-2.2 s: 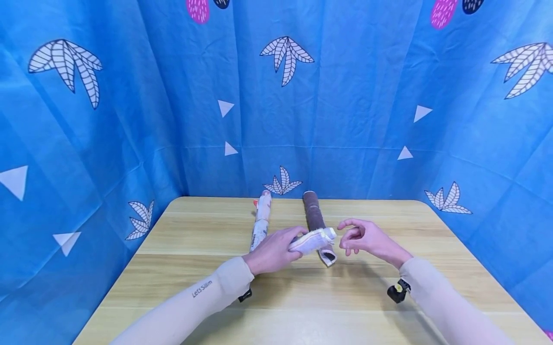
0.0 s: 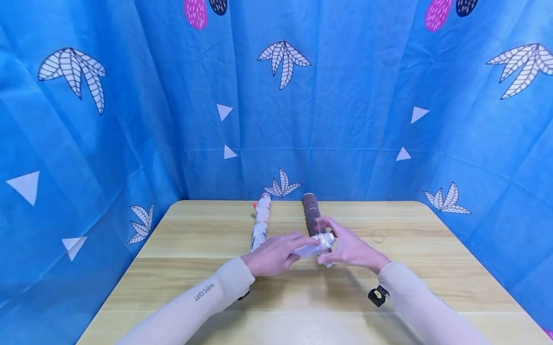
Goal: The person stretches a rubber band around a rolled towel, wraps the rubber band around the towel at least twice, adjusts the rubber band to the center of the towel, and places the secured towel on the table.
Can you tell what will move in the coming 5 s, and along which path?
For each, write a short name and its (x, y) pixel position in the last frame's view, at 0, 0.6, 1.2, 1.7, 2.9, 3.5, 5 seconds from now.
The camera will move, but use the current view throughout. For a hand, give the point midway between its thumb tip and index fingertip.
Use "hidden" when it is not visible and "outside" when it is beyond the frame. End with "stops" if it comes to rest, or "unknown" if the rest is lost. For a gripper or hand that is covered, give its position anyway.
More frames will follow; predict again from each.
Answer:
rolled lavender striped towel: (304, 251) (302, 254) (303, 251) (289, 250) (286, 259) (285, 265) (288, 264)
thin yellow rubber band: (325, 240) (313, 240) (313, 236) (313, 233) (312, 211) (314, 218) (305, 243)
left hand: (306, 252) (302, 253) (308, 254) (294, 237) (290, 227) (297, 235) (297, 247)
right hand: (313, 241) (307, 247) (302, 247) (304, 244) (319, 209) (308, 217) (304, 246)

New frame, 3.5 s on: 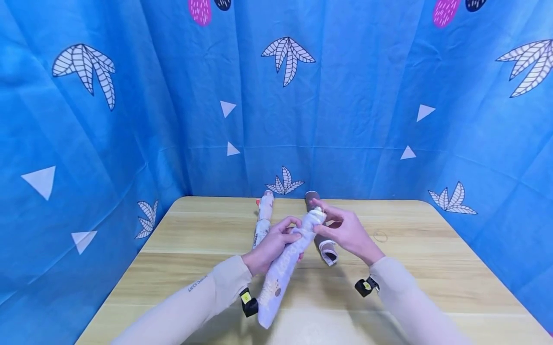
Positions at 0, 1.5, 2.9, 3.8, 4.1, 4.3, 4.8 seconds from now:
rolled lavender striped towel: (286, 263) (289, 262) (290, 255) (299, 252) (295, 249) stops
thin yellow rubber band: (316, 217) (306, 240) (310, 239) (309, 243) (309, 244) (307, 242) (311, 247)
left hand: (299, 233) (299, 245) (304, 244) (303, 253) (301, 250) (299, 246) (305, 246)
right hand: (310, 215) (305, 244) (306, 234) (307, 240) (306, 238) (304, 239) (310, 238)

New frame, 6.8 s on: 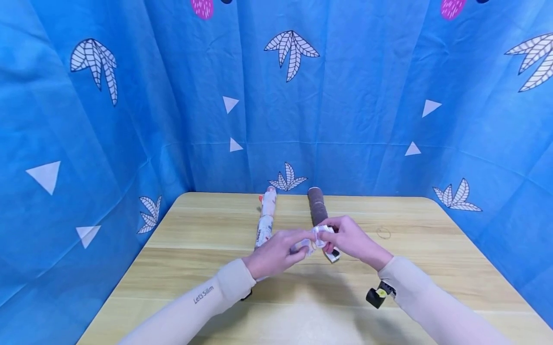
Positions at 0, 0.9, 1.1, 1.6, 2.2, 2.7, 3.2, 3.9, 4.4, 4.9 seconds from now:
rolled lavender striped towel: (301, 246) (298, 246) (293, 256) (297, 247) (297, 248) (299, 246) (302, 251) (300, 245) (302, 248) (304, 249)
left hand: (310, 247) (301, 248) (299, 244) (308, 248) (307, 250) (308, 249) (310, 252) (306, 245) (310, 249) (304, 254)

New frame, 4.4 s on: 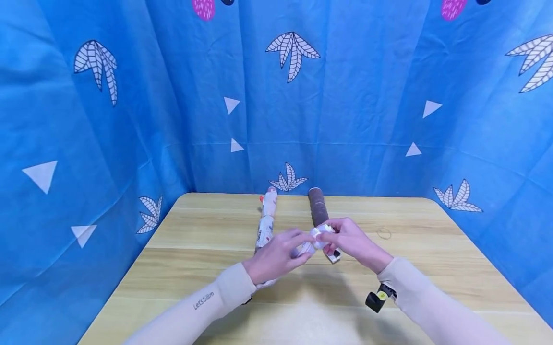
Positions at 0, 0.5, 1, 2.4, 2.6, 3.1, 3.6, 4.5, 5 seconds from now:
left hand: (311, 249) (305, 254) (302, 254) (305, 246) (302, 248) (300, 245) (302, 244) (301, 251) (299, 246)

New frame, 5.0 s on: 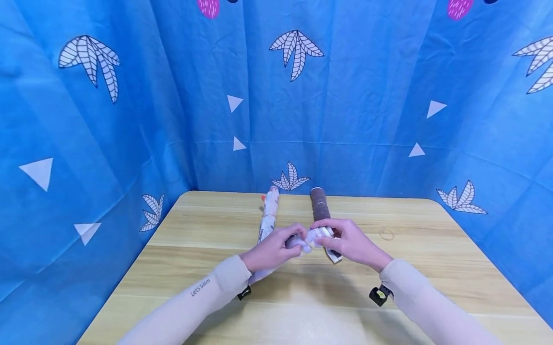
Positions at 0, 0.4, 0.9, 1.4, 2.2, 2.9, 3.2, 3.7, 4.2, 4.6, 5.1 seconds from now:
rolled lavender striped towel: (297, 243) (297, 245) (307, 243) (310, 238) (303, 240) (302, 240) (303, 239) (308, 242) (310, 243) (301, 244) (297, 247)
right hand: (310, 235) (309, 239) (312, 235) (315, 233) (321, 224) (320, 229) (319, 227) (321, 228) (325, 228) (322, 224) (320, 234)

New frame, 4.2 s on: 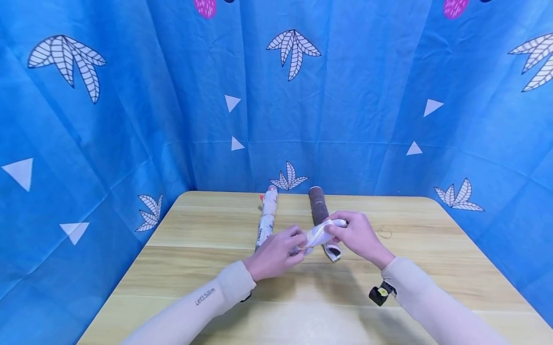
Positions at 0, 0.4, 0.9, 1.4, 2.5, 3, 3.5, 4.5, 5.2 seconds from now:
rolled lavender striped towel: (308, 242) (299, 243) (296, 247) (300, 243) stops
left hand: (302, 252) (295, 244) (293, 239) (300, 245) (291, 243) (294, 241) (298, 244) (293, 247) (299, 247)

